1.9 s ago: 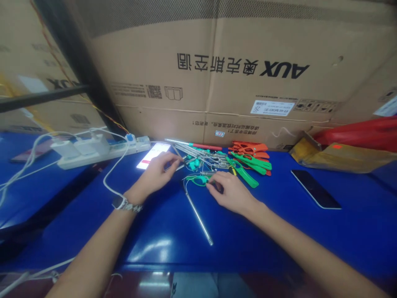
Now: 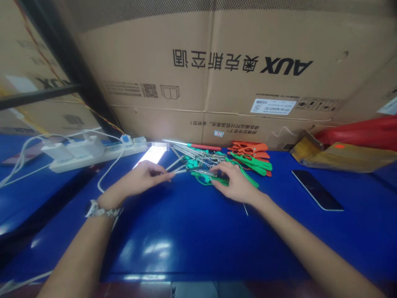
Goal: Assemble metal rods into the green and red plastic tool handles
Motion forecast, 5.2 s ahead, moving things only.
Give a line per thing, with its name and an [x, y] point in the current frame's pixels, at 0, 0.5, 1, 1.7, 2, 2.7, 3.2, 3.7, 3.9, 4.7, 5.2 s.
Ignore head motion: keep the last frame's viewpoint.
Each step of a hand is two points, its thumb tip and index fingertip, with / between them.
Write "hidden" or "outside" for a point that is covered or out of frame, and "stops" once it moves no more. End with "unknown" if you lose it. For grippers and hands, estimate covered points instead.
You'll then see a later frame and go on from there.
metal rod: [170, 174] [167, 180] [165, 180] [169, 178] [168, 178] [164, 181] [166, 181] [168, 179] stops
green handle half with teal trigger: [210, 178] [202, 180] [203, 182] [202, 184] [204, 184] [203, 187] [202, 184] [210, 189] [210, 189] [210, 189] [210, 192]
left hand: [174, 177]/[170, 183] [181, 182]/[177, 186] [186, 185]/[185, 184] [185, 188]/[186, 189] [194, 181]/[187, 188] [187, 178]/[186, 182] [179, 184]/[186, 180] [183, 181]/[185, 180] [184, 181]/[185, 181] [183, 178]/[187, 177] [183, 178]/[189, 177]
right hand: [212, 180]/[209, 173] [193, 177]/[187, 178] [189, 182]/[186, 180] [190, 183]/[190, 184] [194, 182]/[190, 180] [202, 186]/[201, 186] [195, 185]/[195, 182] [192, 177]/[193, 183] [191, 178]/[193, 182] [191, 174]/[189, 169] [192, 168]/[188, 168]

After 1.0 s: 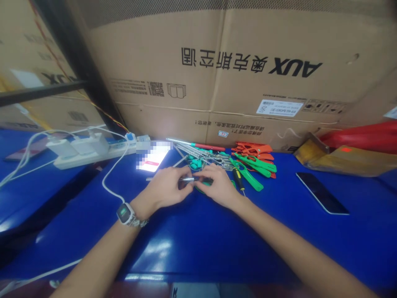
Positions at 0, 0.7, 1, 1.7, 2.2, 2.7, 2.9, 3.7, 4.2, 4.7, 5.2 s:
green handle half with teal trigger: [208, 182] [208, 185] [209, 185] [207, 187] [207, 185] [215, 190] [215, 190] [215, 190] [215, 193] [202, 204] [201, 204]
left hand: [191, 185]/[190, 184] [191, 188]/[191, 189] [200, 181]/[191, 188] [192, 178]/[191, 182] [183, 184]/[190, 180] [188, 181]/[190, 180] [189, 181]/[190, 181] [188, 178]/[191, 177] stops
right hand: [194, 183]/[191, 180] [196, 184]/[195, 184] [199, 183]/[195, 181] [207, 186]/[205, 187] [200, 185]/[200, 182] [197, 177]/[198, 183] [196, 179]/[198, 182] [196, 174]/[194, 169] [197, 168]/[193, 168] [201, 173]/[196, 177] [201, 174]/[194, 176]

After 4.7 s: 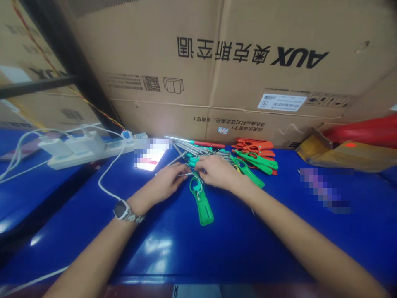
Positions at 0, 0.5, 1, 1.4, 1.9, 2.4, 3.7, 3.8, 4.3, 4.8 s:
green handle half with teal trigger: [202, 203] [201, 202] [202, 204] [212, 198] [210, 185] stops
left hand: [187, 176]/[192, 177] [187, 176]/[192, 176] [186, 176]/[191, 176] [187, 176]/[192, 176] [188, 178]/[195, 178] [190, 179]/[195, 182] [189, 181]/[192, 182] [189, 180]/[192, 181] [191, 183]/[191, 187] [188, 183]/[186, 191]
right hand: [201, 171]/[196, 175] [200, 172]/[194, 173] [198, 172]/[188, 167] [196, 178]/[195, 173] [201, 180]/[193, 181] [202, 180]/[195, 179] [200, 187]/[199, 181] [200, 189]/[200, 183] [199, 187]/[196, 183] [199, 187]/[195, 183]

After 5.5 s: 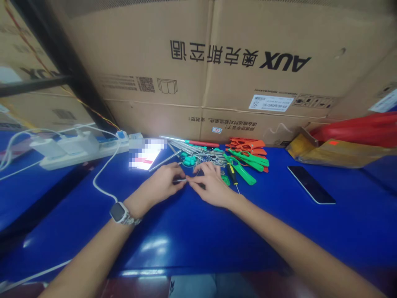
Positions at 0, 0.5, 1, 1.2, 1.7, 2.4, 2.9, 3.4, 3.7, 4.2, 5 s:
left hand: [185, 181]/[186, 181] [186, 180]/[189, 182] [185, 180]/[189, 183] [185, 180]/[196, 175] [183, 182]/[196, 177] [182, 183]/[195, 178] [183, 182]/[195, 178] [184, 183]/[196, 178] [193, 185]/[196, 181] [196, 176]/[199, 180] [202, 185]/[202, 181]
right hand: [190, 183]/[185, 183] [197, 177]/[187, 184] [202, 174]/[188, 168] [209, 169]/[194, 157] [213, 175]/[212, 173] [222, 183]/[215, 183] [216, 183]/[214, 180] [209, 189]/[217, 182] [212, 187]/[217, 181] stops

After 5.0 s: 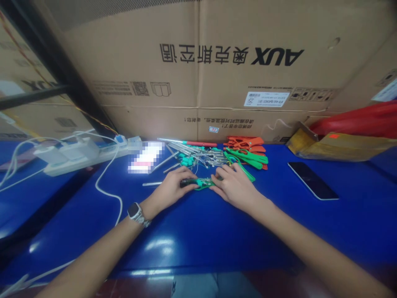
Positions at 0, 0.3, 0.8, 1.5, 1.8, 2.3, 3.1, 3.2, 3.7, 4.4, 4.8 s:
metal rod: [161, 183] [160, 185] [160, 186] [166, 182] [164, 181] [159, 184] [160, 182] [159, 181] [163, 176] stops
left hand: [199, 185]/[200, 181] [199, 186]/[201, 183] [198, 187]/[199, 183] [190, 186]/[193, 188] [195, 192]/[197, 181] [198, 191]/[199, 183] [204, 189]/[210, 182] [203, 188]/[209, 183] [205, 184]/[210, 180] [216, 181]/[215, 173] [230, 159]/[230, 159]
right hand: [212, 186]/[214, 179] [210, 186]/[212, 178] [199, 188]/[196, 180] [201, 191]/[199, 184] [201, 189]/[197, 185] [212, 182]/[204, 176] [211, 192]/[208, 184] [211, 192]/[207, 184] [213, 189]/[207, 179] [244, 170]/[245, 168] [241, 174]/[243, 168]

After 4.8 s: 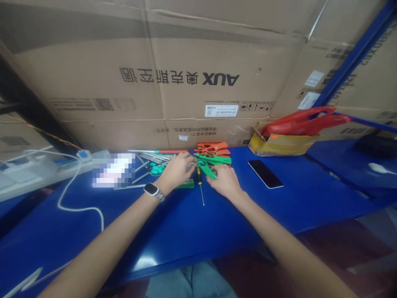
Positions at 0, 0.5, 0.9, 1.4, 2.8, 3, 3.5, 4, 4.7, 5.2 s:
metal rod: [135, 186] [135, 186] [135, 186] [135, 186] [135, 186] [135, 186] [131, 187] [130, 180] [125, 177] [139, 162]
green handle half with teal trigger: [181, 185] [181, 185] [181, 185] [181, 185] [178, 190] [178, 189] [177, 190] [177, 187] [174, 184] [175, 178]
green handle cover half: [207, 170] [197, 169] [175, 175] [172, 179] [174, 184] [174, 185] [172, 186] [171, 181] [167, 179] [169, 172]
left hand: [195, 164]/[196, 164] [183, 166]/[190, 158] [167, 184]/[168, 167] [165, 190]/[167, 177] [167, 193]/[167, 185] [168, 194]/[167, 185] [165, 185]/[167, 183] [163, 185]/[166, 181] [160, 183]/[163, 177] [146, 159]/[159, 165]
right hand: [208, 176]/[210, 171] [200, 176]/[197, 167] [186, 166]/[181, 170] [176, 185]/[175, 179] [177, 191]/[176, 184] [178, 190]/[178, 185] [178, 192]/[180, 186] [177, 188]/[181, 183] [170, 186]/[166, 184] [169, 180]/[168, 181]

